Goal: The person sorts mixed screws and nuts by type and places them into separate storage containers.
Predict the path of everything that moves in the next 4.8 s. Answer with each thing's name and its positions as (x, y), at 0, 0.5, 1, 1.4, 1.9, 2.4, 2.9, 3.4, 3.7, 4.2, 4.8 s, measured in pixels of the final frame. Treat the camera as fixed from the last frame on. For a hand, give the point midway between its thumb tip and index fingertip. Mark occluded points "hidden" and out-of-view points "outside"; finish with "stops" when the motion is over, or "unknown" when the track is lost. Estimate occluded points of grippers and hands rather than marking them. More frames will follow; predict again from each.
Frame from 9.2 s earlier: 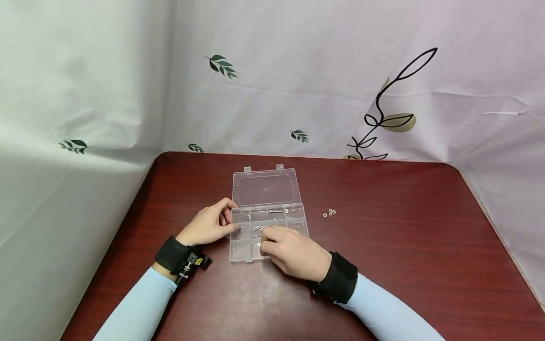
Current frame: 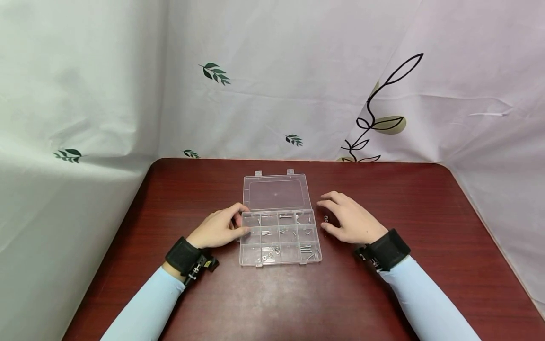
small silver hex nut: (325, 217) (325, 218) (332, 223) (312, 225) (279, 237) hidden hidden hidden hidden hidden hidden
small silver hex nut: (325, 221) (325, 221) (325, 221) (325, 221) (325, 221) (325, 221) (325, 221) (325, 221) (325, 221) (324, 223) (306, 222)
right hand: (322, 215) (328, 221) (339, 225) (320, 227) (286, 240) (259, 254) (283, 239) (314, 220) (324, 223) (329, 226) (313, 226)

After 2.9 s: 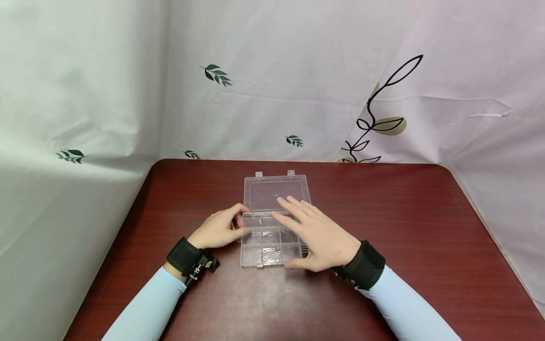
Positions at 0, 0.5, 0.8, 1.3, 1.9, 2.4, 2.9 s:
small silver hex nut: (325, 221) (325, 221) (325, 221) (324, 223) (306, 222) (275, 244) hidden
right hand: (284, 240) (315, 221) (324, 223) (330, 226) (314, 226) (283, 245) unknown

